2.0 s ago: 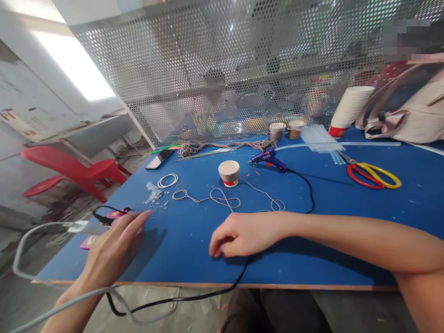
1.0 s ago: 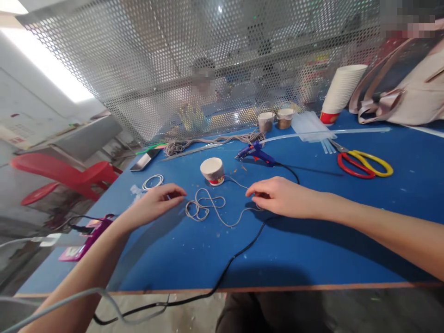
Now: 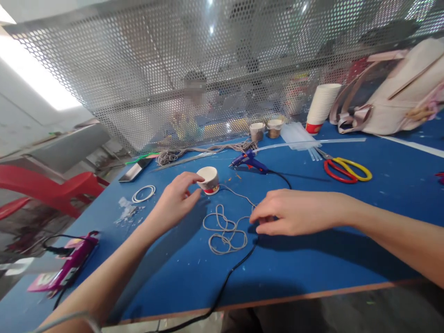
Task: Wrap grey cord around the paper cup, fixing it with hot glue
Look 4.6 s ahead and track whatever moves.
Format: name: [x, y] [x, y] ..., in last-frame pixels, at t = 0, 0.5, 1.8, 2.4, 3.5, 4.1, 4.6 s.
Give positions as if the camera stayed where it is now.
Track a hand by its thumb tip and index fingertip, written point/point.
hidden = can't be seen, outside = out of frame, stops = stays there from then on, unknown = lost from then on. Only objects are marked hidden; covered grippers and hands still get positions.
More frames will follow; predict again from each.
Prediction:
cord-wrapped red and white paper cup: [209, 180] [209, 184] [216, 191] [210, 186] [208, 183] [214, 187] [214, 187]
blue hot glue gun: [248, 162] [248, 162] [235, 167] [231, 177] [253, 192] [244, 205] [244, 207]
left hand: [201, 189]/[205, 183] [201, 188]/[210, 180] [209, 188]/[205, 182] [215, 193]/[205, 184] [209, 191]/[202, 186] [215, 197]/[210, 190] [216, 198]/[212, 191]
right hand: [258, 228]/[252, 231] [238, 191]/[232, 195] [229, 179]/[232, 168] [227, 189]/[229, 185] [246, 200]/[249, 197] [240, 213]/[249, 214] [240, 214]/[249, 215]

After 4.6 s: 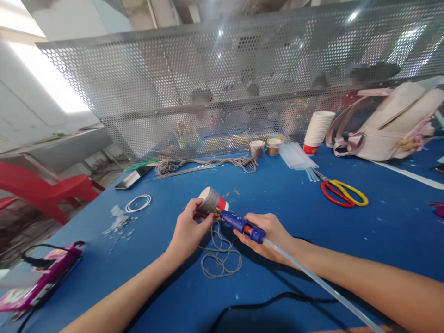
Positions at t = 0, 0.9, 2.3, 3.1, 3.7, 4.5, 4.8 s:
blue hot glue gun: [242, 226] [243, 224] [249, 216] [252, 211] [252, 213] [249, 218] [248, 220]
right hand: [237, 233]/[247, 235] [238, 231]/[250, 234] [241, 223]/[253, 232] [244, 220]/[257, 228] [245, 221]/[253, 224] [242, 226]/[256, 231] [241, 228]/[255, 233]

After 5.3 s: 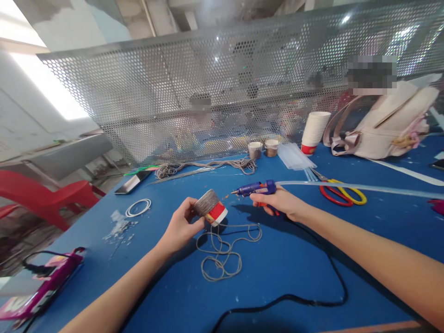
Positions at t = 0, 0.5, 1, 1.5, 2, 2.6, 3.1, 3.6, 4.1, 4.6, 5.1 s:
cord-wrapped red and white paper cup: [211, 208] [209, 205] [207, 202] [212, 203] [213, 210] [214, 218] stops
blue hot glue gun: [257, 190] [244, 175] [241, 177] stops
left hand: [207, 218]/[203, 211] [206, 215]/[201, 209] [205, 213]/[201, 206] [208, 218]/[207, 207] [209, 222]/[212, 209] [214, 223]/[215, 214] [212, 223]/[213, 216] [213, 223]/[212, 218] [211, 222]/[208, 220] [209, 219]/[206, 220] [197, 208]/[198, 224]
right hand: [249, 197]/[256, 205] [240, 183]/[247, 186] [243, 185]/[245, 181] [218, 221]/[223, 205] [224, 218]/[225, 217] [222, 214]/[221, 217] [222, 215]/[224, 219] [222, 217]/[226, 219] [223, 216]/[226, 220] [223, 215]/[227, 220] [219, 216]/[223, 212]

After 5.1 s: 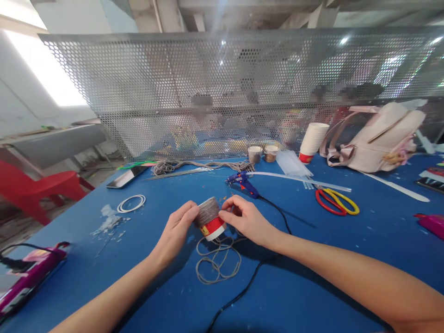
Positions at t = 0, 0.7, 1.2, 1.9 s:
left hand: [197, 207]/[197, 223] [208, 223]/[214, 207] [207, 224]/[208, 218] [213, 225]/[208, 223]
right hand: [218, 217]/[222, 213] [214, 231]/[218, 209] [221, 220]/[220, 219] [222, 220]/[223, 224]

